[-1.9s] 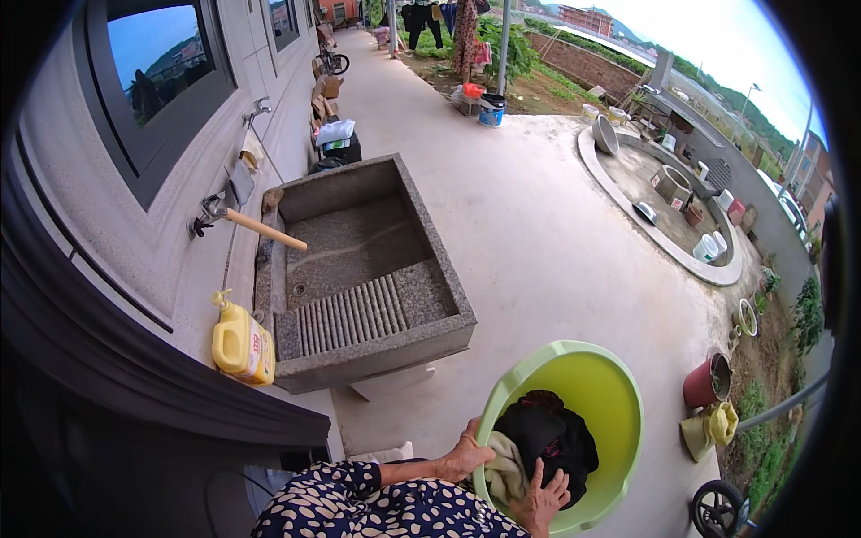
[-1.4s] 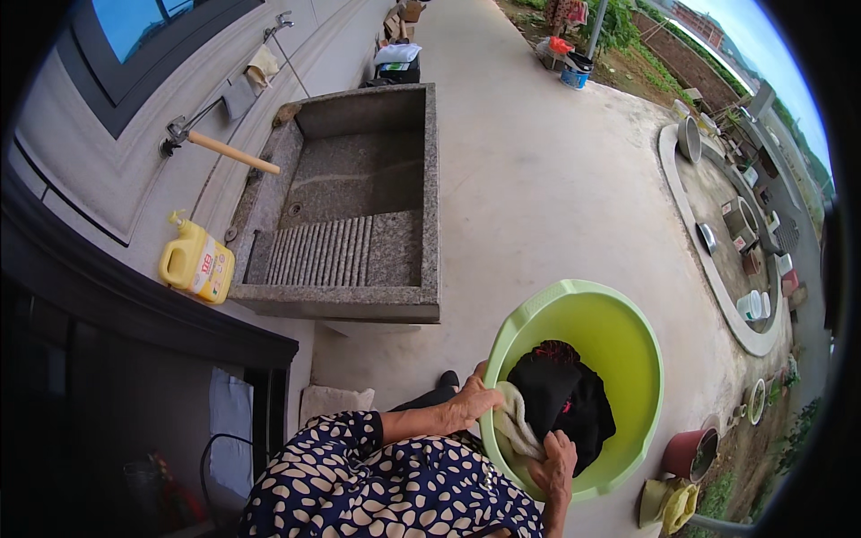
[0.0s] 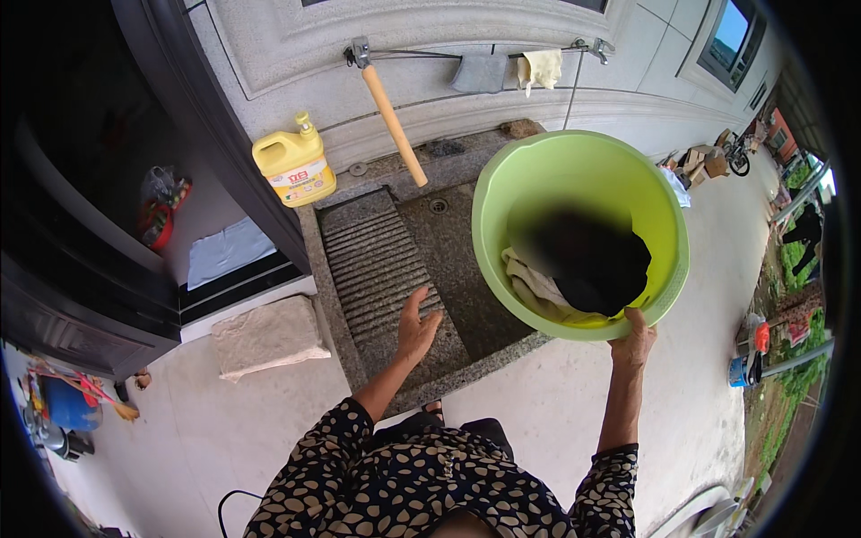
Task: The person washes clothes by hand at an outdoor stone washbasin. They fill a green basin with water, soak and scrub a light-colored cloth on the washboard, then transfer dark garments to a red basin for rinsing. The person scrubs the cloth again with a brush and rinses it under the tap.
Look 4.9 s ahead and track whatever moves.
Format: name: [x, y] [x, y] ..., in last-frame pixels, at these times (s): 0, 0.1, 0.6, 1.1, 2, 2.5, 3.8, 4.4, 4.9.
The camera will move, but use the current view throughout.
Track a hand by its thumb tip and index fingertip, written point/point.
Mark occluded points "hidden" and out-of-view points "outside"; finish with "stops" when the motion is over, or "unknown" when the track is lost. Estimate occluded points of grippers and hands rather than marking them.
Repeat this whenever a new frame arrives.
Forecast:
green plastic basin: [580, 234] [556, 225] [491, 238] [482, 251] [475, 235] stops
black garment: [592, 266] [568, 254] [503, 255] [497, 256] [492, 240] [497, 244] stops
cream cloth: [534, 285] [515, 273] [469, 277] [470, 289] [462, 271] [452, 265] [452, 265] [454, 267] [484, 280]
left hand: [439, 310]/[425, 288] [420, 314]/[404, 294] [421, 329]/[404, 307] [415, 332]/[401, 310] [419, 316]/[394, 305] [420, 320]/[394, 308] [417, 320]/[393, 307] stops
right hand: [629, 309]/[636, 297] [607, 289]/[615, 279] [542, 280]/[546, 272] [546, 282]/[543, 280] [535, 264]/[533, 264] [526, 285]/[516, 307] [423, 98]/[413, 84] [482, 284]/[470, 273] [511, 294]/[499, 281]

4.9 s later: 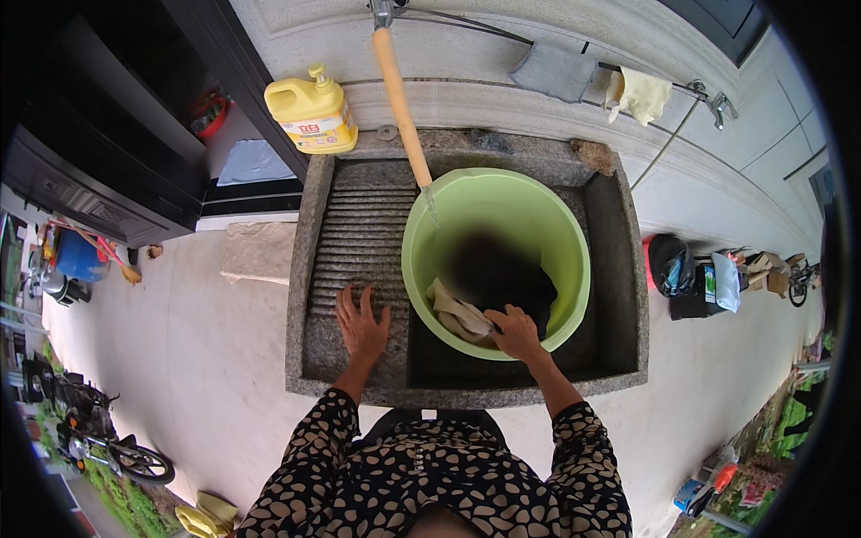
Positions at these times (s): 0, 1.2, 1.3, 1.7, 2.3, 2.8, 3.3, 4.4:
black garment: [509, 282] [509, 282] [509, 282] [512, 292] [520, 285] [528, 288] [529, 298] [501, 302]
left hand: [384, 308]/[367, 288] [429, 324]/[401, 297] [429, 324]/[402, 297] [431, 323]/[401, 296] [428, 323]/[400, 294] [428, 322]/[400, 294] [427, 323]/[401, 294] [447, 312]/[434, 285]
right hand: [494, 332]/[487, 314] [503, 338]/[499, 320] [493, 325]/[492, 297] [492, 308]/[494, 276] [563, 266]/[565, 251] [590, 283]/[588, 265] [575, 336]/[572, 324] [498, 377]/[495, 365]

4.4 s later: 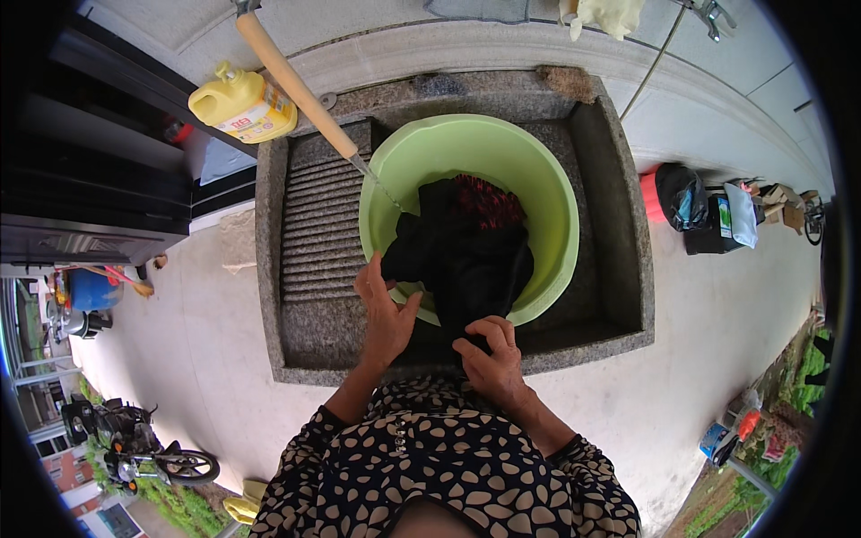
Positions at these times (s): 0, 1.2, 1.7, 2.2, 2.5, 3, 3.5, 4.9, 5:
black garment: [468, 266] [472, 281] [539, 180] [578, 154] [488, 228] [478, 228] stops
left hand: [407, 285]/[387, 259] [371, 348]/[384, 321] [335, 205]/[341, 164] [383, 165]/[375, 134] [444, 257]/[439, 231] [431, 329]/[430, 300] [432, 323]/[429, 299] [352, 373]/[336, 343] [352, 374]/[336, 342]
right hand: [470, 352]/[462, 341] [580, 275]/[587, 266] [786, 190]/[800, 156] unknown

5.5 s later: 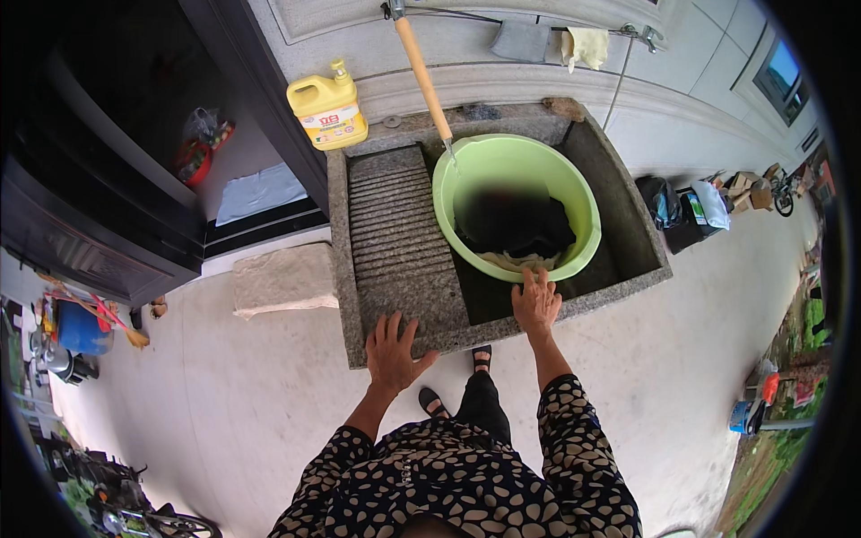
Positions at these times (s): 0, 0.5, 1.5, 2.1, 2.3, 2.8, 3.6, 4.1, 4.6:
cream cloth: [518, 261] [518, 261] [518, 261] [518, 261] [518, 261] [495, 269] [552, 230] [534, 238] [509, 241]
left hand: [435, 353]/[414, 323] [433, 326]/[413, 301] [438, 325]/[425, 304] stops
right hand: [518, 290]/[528, 270] [517, 290]/[525, 274] [518, 290]/[526, 276] [522, 288]/[528, 273] [519, 287]/[521, 277] [506, 284]/[490, 265] [569, 214]/[563, 198] [552, 219]/[546, 210] [527, 236]/[519, 217]

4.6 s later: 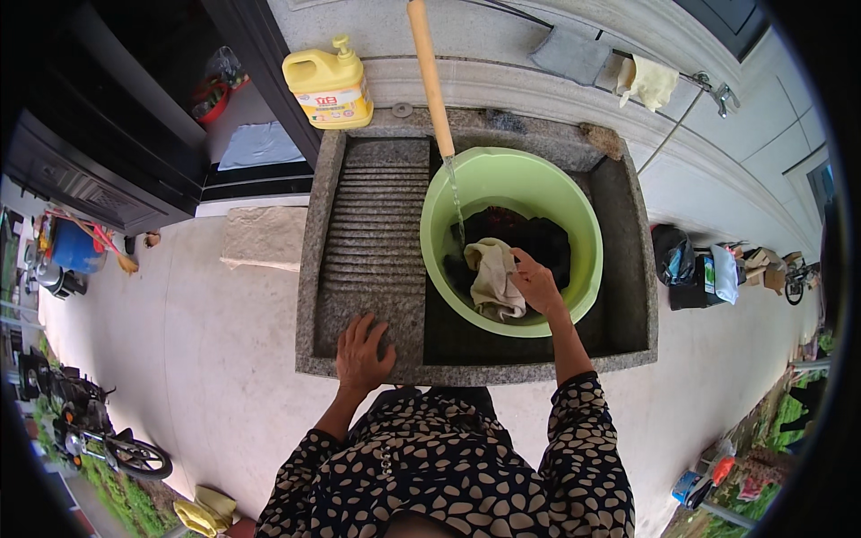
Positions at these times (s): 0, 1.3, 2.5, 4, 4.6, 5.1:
cream cloth: [494, 277] [473, 280] [471, 256] [470, 261] stops
right hand: [516, 276]/[514, 252] [498, 291]/[499, 284] [480, 298]/[484, 272] [493, 298]/[484, 283] [472, 278]/[479, 260] [505, 237]/[505, 226]

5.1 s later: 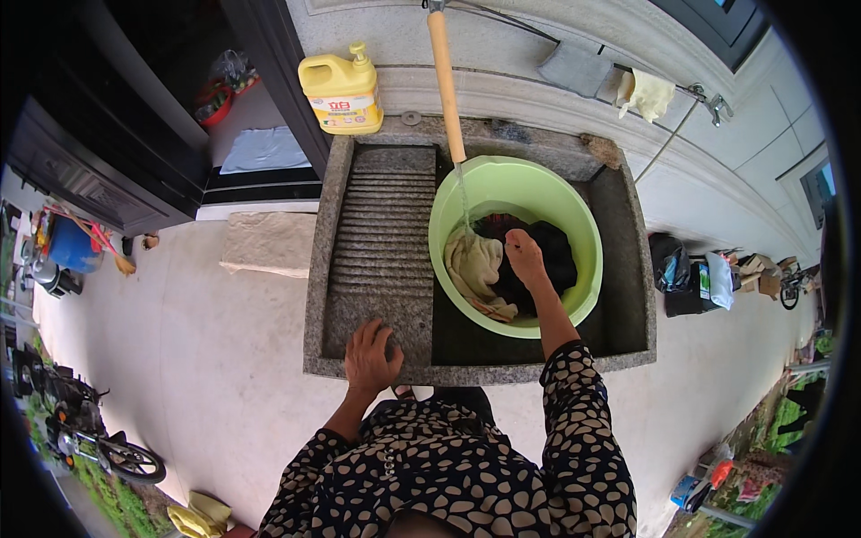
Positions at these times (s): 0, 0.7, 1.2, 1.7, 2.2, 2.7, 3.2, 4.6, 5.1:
cream cloth: [474, 272] [470, 272] [472, 275] [531, 235] [560, 188] [477, 244] [474, 251] [494, 253] [508, 266]
left hand: [396, 349]/[389, 332] [391, 352]/[384, 336] [388, 352]/[384, 335] [417, 323]/[405, 301] [474, 232]/[467, 229] [467, 277]/[465, 279] [467, 287]/[464, 270] [496, 298]/[485, 298] [500, 304]/[490, 296]
right hand: [509, 244]/[509, 234] [490, 262]/[498, 265] [480, 272]/[496, 273] [531, 194]/[542, 201] [610, 132]/[607, 136] [488, 253]/[494, 229] [484, 264]/[484, 261] [507, 292]/[496, 277] [531, 309]/[521, 292]

